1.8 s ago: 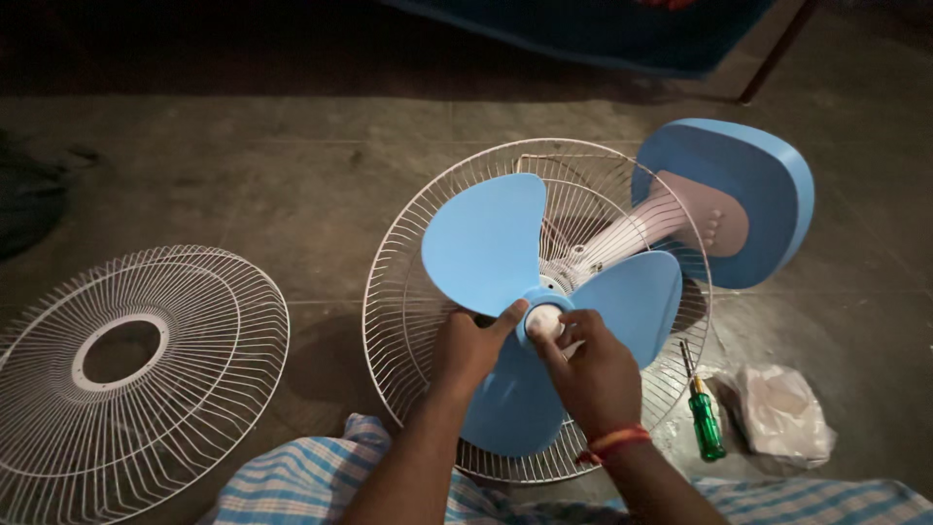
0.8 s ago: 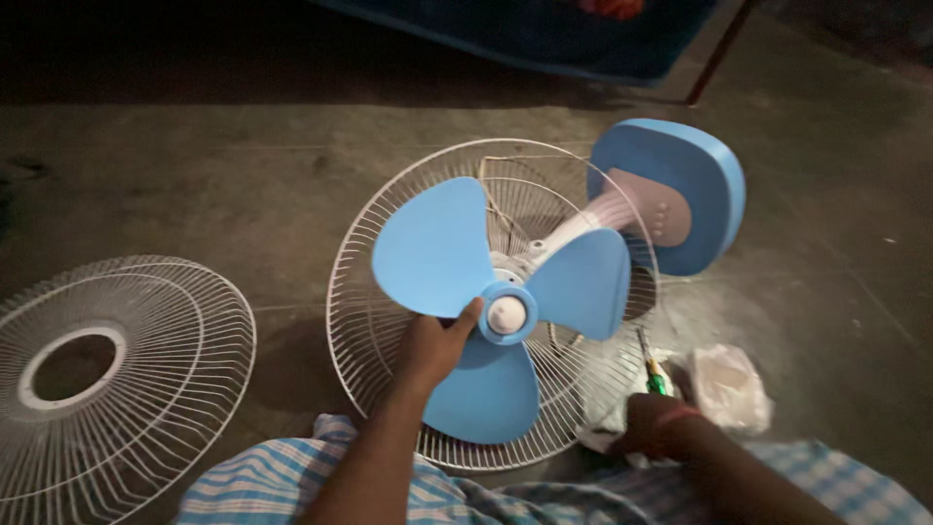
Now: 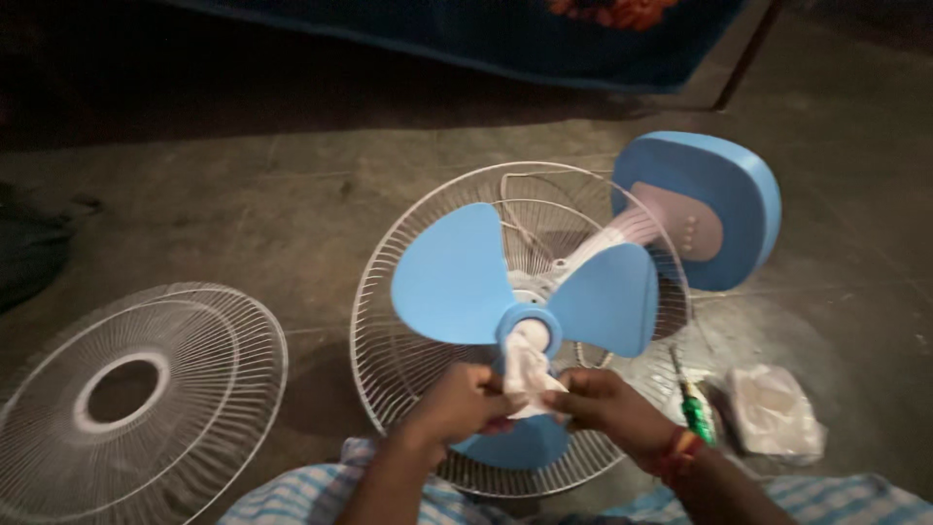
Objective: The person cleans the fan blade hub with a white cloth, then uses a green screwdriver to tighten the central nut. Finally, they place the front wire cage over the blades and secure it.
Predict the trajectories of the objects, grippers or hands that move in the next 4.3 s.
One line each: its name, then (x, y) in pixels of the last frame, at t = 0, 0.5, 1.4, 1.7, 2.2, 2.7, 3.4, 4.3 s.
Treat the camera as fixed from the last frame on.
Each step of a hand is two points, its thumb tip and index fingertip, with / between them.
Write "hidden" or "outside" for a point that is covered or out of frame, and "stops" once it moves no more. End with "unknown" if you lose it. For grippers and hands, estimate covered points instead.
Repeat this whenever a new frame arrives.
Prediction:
white cleaning cloth: (528, 378) (548, 395) (595, 310) (560, 318) (643, 265) (604, 271) (610, 243) (508, 447)
left hand: (523, 400)/(517, 398) (530, 406)/(511, 413) (513, 344)/(484, 338) (516, 351)/(506, 355) (518, 352)/(511, 343) (517, 348)/(510, 337) (520, 353)/(514, 344) (511, 354)/(520, 366)
right hand: (547, 393)/(549, 409) (572, 363)/(568, 368) (611, 322)/(602, 306) (561, 344)/(556, 316) (619, 302)/(626, 270) (600, 273)/(611, 253) (613, 249)/(616, 243) (524, 439)/(521, 436)

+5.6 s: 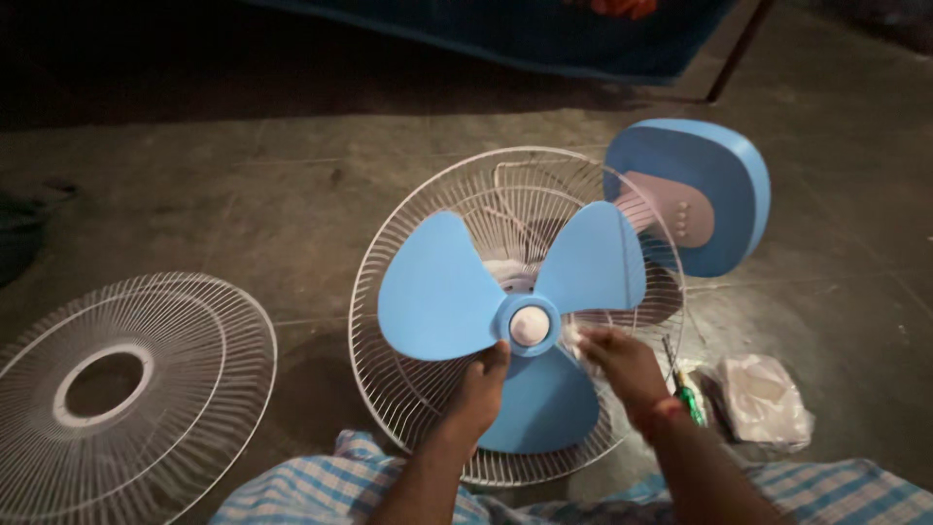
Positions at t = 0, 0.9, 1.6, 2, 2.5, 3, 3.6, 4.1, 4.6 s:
blue three-blade fan propeller: (526, 322) (531, 317) (535, 319) (533, 313) (522, 314) (525, 310) (542, 312) (546, 316) (534, 319)
white cleaning cloth: (574, 338) (606, 427) (509, 403) (553, 363) (553, 374) (473, 275) (444, 252) (428, 247) (418, 268)
left hand: (501, 340)/(506, 342) (508, 334)/(510, 333) (504, 332)/(524, 355) (507, 336)/(523, 351) (495, 331)/(514, 350) (417, 319)/(436, 314) (386, 328)/(425, 306) (392, 328)/(422, 302) (389, 325)/(422, 296)
right hand: (582, 341)/(575, 334) (599, 448)/(602, 450) (515, 417)/(513, 406) (556, 366)/(557, 358) (548, 382)/(546, 373) (479, 293)/(470, 284) (449, 267)/(436, 262) (434, 258)/(424, 250) (445, 274)/(423, 273)

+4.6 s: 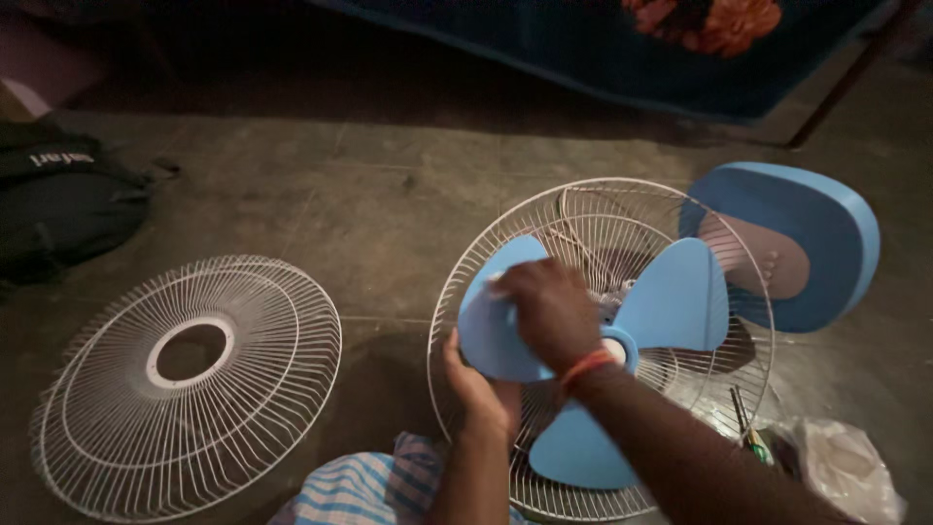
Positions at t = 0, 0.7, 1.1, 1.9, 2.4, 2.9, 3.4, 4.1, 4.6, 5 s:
white cleaning cloth: (496, 283) (567, 347) (695, 312) (616, 345) (608, 355) (613, 309) (622, 297) (628, 379) (584, 426) (592, 461)
left hand: (454, 335)/(488, 310) (470, 315)/(495, 314) (610, 374)/(585, 357) (596, 360)/(574, 368) (592, 359)/(569, 381) (602, 365)/(580, 347) (598, 367)/(579, 350) (587, 354)/(577, 351) (593, 354)/(585, 347) (587, 354)/(575, 344)
right hand: (522, 292)/(500, 289) (582, 362)/(576, 353) (696, 314)/(698, 303) (637, 357)/(626, 341) (616, 369)/(616, 344) (629, 315)/(620, 302) (630, 311)/(624, 300) (615, 388)/(636, 393) (601, 432)/(602, 430) (595, 468)/(596, 468)

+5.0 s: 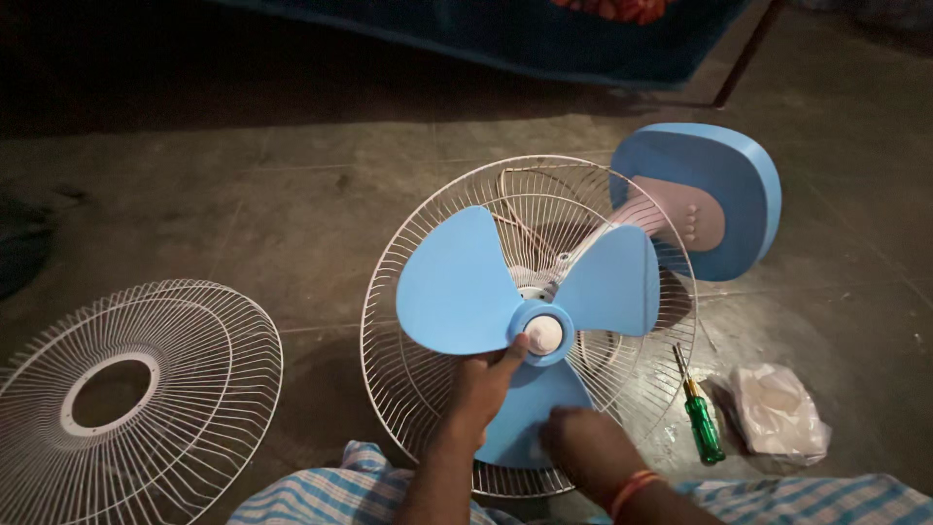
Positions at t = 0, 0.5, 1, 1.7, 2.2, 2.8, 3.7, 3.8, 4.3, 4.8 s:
white cleaning cloth: (544, 442) (625, 363) hidden hidden (449, 362) (418, 437) (427, 444) (444, 460) (396, 423) (563, 323)
left hand: (520, 341)/(512, 331) (524, 342)/(521, 347) (518, 340)/(513, 345) (532, 394)/(512, 388) (393, 351)/(359, 359) (369, 357)/(370, 347) (378, 314)/(372, 342) (376, 310)/(372, 352) (363, 296)/(366, 307) (424, 303)/(389, 280)
right hand: (547, 449)/(548, 448) (635, 364)/(633, 358) (604, 453)/(601, 447) (634, 447)/(632, 449) (459, 390)/(447, 368) (432, 451)/(429, 451) (434, 459)/(432, 453) (449, 467)/(455, 470) (400, 435)/(405, 433) (568, 332)/(574, 326)

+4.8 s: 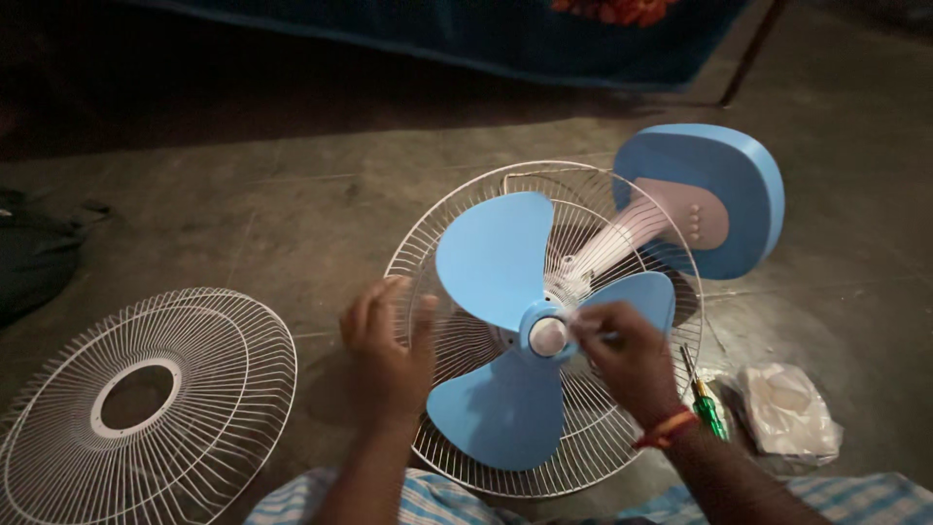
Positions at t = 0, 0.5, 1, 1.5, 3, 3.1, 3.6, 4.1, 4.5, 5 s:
white cleaning cloth: (574, 319) (596, 324) (642, 348) (684, 457) stops
left hand: (438, 302)/(404, 280) (533, 342)/(513, 332) (539, 343)/(505, 342) (537, 342)/(507, 340) (528, 337)/(515, 346) stops
right hand: (580, 329)/(586, 324) (573, 340)/(581, 332) (631, 350)/(640, 360) (677, 391)/(697, 372) (557, 333)/(581, 321) (552, 327)/(577, 332) (547, 346)/(554, 342) (549, 337)/(576, 319) (536, 334)/(562, 334) (556, 355)/(522, 339)

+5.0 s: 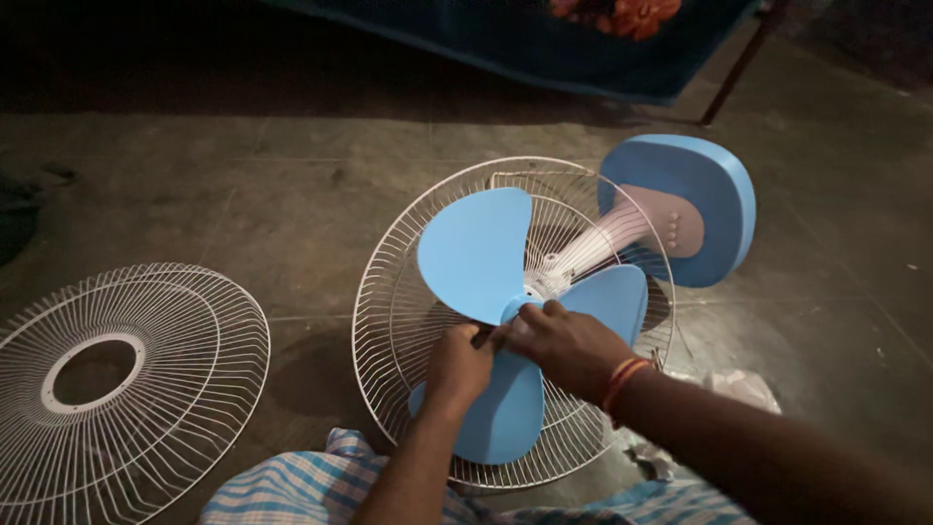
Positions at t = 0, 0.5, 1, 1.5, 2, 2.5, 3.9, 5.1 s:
green screwdriver: (680, 396) (680, 396) (680, 396) (680, 396) (680, 396) (673, 401) (685, 342) (661, 353)
right hand: (535, 346)/(502, 329) (521, 319)/(544, 324) (534, 345)/(514, 335) (529, 317)/(551, 326) (538, 355)/(537, 341) (656, 409)/(670, 409) (580, 383)/(571, 324) (587, 385)/(582, 356)

